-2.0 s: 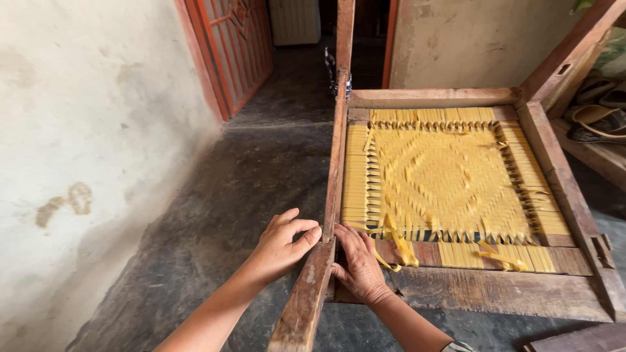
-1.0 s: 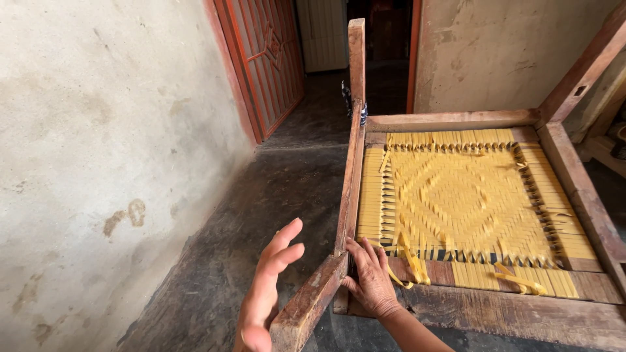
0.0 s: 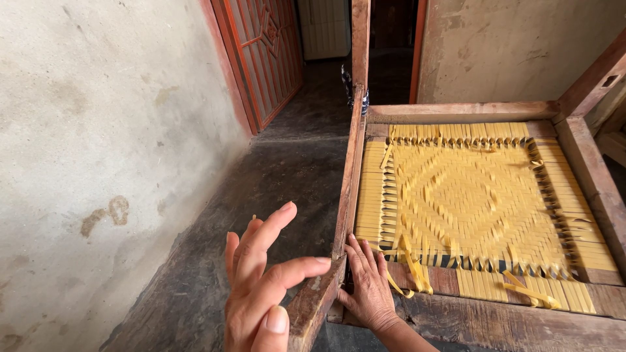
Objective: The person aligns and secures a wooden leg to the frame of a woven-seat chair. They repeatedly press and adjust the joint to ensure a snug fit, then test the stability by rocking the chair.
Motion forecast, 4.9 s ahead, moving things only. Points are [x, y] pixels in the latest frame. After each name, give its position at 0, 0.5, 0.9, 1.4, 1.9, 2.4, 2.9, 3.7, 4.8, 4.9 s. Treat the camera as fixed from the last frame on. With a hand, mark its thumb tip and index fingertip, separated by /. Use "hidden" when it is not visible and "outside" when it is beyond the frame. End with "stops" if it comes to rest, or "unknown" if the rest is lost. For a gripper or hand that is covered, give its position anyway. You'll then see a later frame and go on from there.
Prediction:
wooden chair with yellow woven seat: [469, 207] [468, 209] [473, 209] [462, 217] [457, 212] [481, 218] [474, 212] [466, 206] [478, 211] [478, 209]
left hand: [273, 291]/[320, 265] [293, 282]/[331, 284] [294, 299]/[324, 276] [296, 292]/[324, 259] [308, 289]/[336, 262] [315, 281]/[339, 258] [324, 303]/[350, 277] [328, 295]/[350, 276] [319, 318]/[328, 300] [329, 327]/[334, 313]
right hand: [322, 289]/[346, 243] [330, 288]/[347, 240] [335, 292]/[352, 238] [328, 294]/[356, 244] [329, 295]/[356, 243] [333, 291]/[367, 238] [332, 295]/[364, 242] [328, 297]/[361, 245] [334, 292]/[365, 241] [336, 293]/[364, 241]

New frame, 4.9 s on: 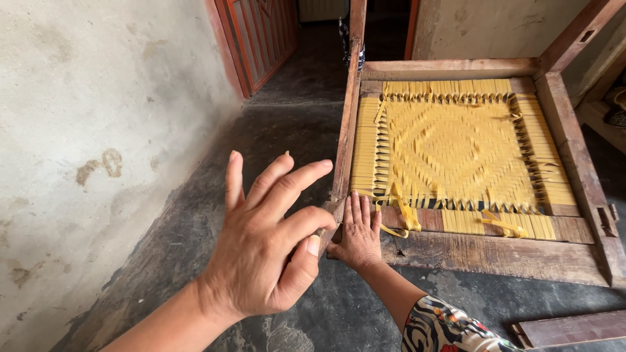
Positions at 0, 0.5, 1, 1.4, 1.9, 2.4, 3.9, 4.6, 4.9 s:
left hand: [319, 233]/[323, 232] [302, 264]/[318, 251] [302, 296]/[307, 237] [320, 279]/[305, 227] [327, 297]/[303, 248] [326, 294]/[299, 238] [326, 297]/[304, 240] [324, 184]/[310, 192] [344, 187]/[318, 193]
right hand: [324, 243]/[352, 197] [330, 237]/[343, 199] [345, 178]/[344, 181] [337, 179]/[337, 186] [339, 176]/[337, 184] [340, 174]/[338, 182] [340, 181]/[342, 180] [327, 236]/[337, 195] [328, 235]/[339, 197]

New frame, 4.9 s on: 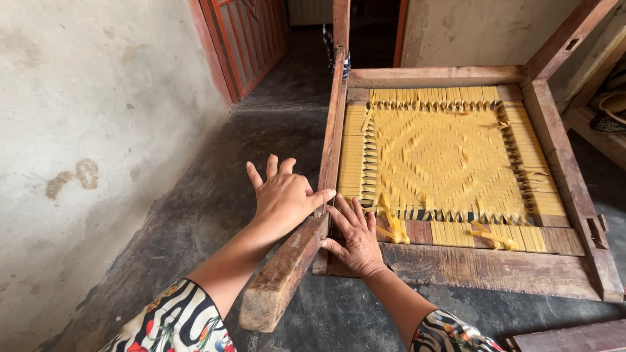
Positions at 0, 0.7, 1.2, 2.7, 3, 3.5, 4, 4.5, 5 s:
wooden chair with yellow woven seat: [441, 164] [443, 160] [443, 160] [442, 157] [447, 153] [442, 159] [431, 157] [427, 154] [440, 146]
thin wooden crossbar: [331, 129] [332, 125] [332, 127] [332, 124] [334, 122] [326, 131] [323, 135] [319, 138] [333, 138]
left hand: [333, 196]/[307, 203] [328, 194]/[309, 199] [327, 195]/[310, 201] [331, 190]/[313, 195] [334, 187]/[314, 184] [327, 200]/[309, 212] [329, 205]/[317, 217] [326, 199]/[312, 208] [338, 180]/[324, 176]
right hand: [318, 246]/[329, 206] [319, 246]/[328, 206] [318, 247]/[327, 207] [316, 257]/[332, 202] [336, 268]/[345, 213] [344, 276]/[354, 224] [352, 282]/[354, 236] [352, 274]/[354, 229] [374, 228]/[372, 210]

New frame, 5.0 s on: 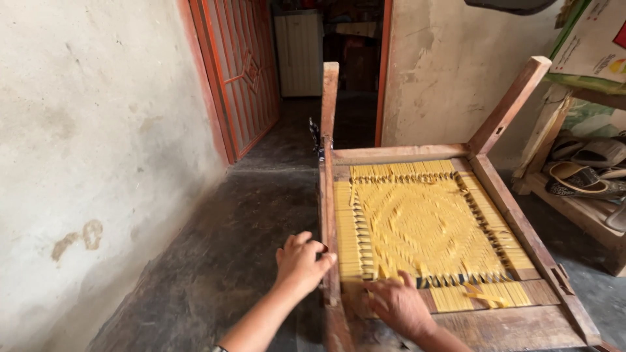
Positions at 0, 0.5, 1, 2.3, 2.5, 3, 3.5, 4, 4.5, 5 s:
wooden chair with yellow woven seat: [422, 227] [428, 230] [434, 244] [426, 235] [426, 236] [427, 238] [430, 239] [427, 238] [415, 235] [415, 236]
thin wooden crossbar: [329, 217] [347, 223] [329, 227] [314, 226] [314, 227] [314, 228] [314, 230] [310, 230] [304, 226] [304, 228]
left hand: [334, 258]/[321, 251] [358, 265]/[344, 261] [315, 255]/[309, 240] [325, 79]/[319, 78] [323, 77]/[318, 80] [316, 84]/[316, 81] [323, 82]/[320, 79] [316, 88]/[314, 71] [319, 192]/[299, 211] [317, 200]/[302, 213]
right hand: [368, 301]/[365, 282] [350, 207]/[349, 186] [339, 204]/[343, 180] [315, 185]/[311, 184] [316, 183]/[311, 185] [315, 183]/[309, 187] [318, 183]/[311, 187] [323, 183]/[318, 178] [311, 228]/[313, 197] [306, 229]/[313, 196]

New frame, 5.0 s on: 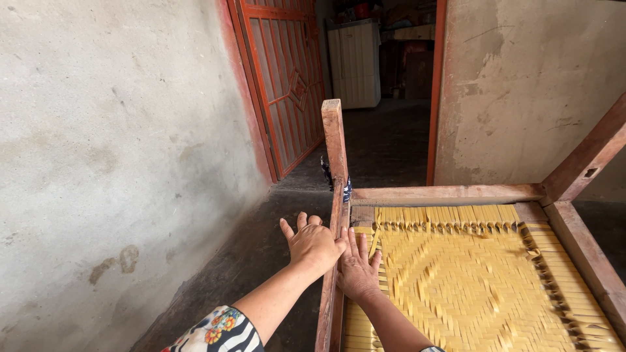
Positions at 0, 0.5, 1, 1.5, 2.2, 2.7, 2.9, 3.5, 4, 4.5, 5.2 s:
wooden chair with yellow woven seat: [458, 285] [458, 283] [455, 282] [463, 284] [468, 287] [473, 292] [473, 290] [472, 289] [469, 289] [473, 302] [466, 294]
thin wooden crossbar: [331, 266] [330, 264] [329, 265] [335, 264] [340, 262] [338, 267] [338, 266] [341, 268] [340, 270] [338, 284] [335, 279]
left hand: [344, 239]/[328, 251] [342, 244]/[326, 247] [342, 240]/[327, 241] [340, 275]/[327, 276] [350, 285]/[329, 283] [333, 201]/[317, 157] [312, 136]/[335, 99] [316, 145]/[345, 105] [317, 151]/[341, 107] [323, 151]/[340, 104] [316, 150]/[338, 101]
right hand: [335, 264]/[343, 228] [332, 266]/[342, 229] [334, 266]/[342, 230] [327, 276]/[349, 227] [341, 280]/[352, 230] [344, 227]/[360, 203] [331, 236]/[351, 218] [339, 234]/[345, 231] [337, 233]/[345, 228] [350, 283]/[322, 241] [341, 262]/[326, 255]

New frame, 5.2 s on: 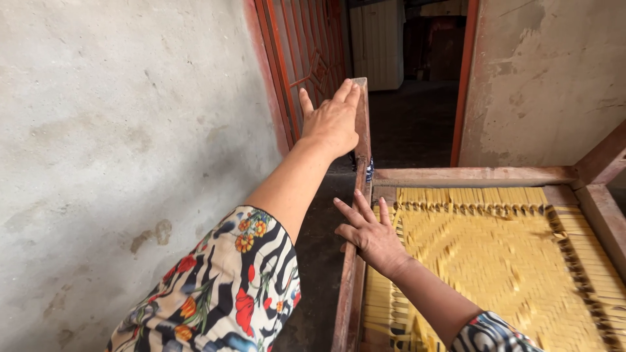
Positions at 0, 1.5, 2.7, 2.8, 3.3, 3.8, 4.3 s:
right hand: [356, 240]/[342, 234] [351, 248]/[342, 247] [349, 247]/[339, 244] [354, 246]/[339, 246] [354, 251]/[336, 244] [420, 208]/[420, 197] [412, 210]/[425, 210]

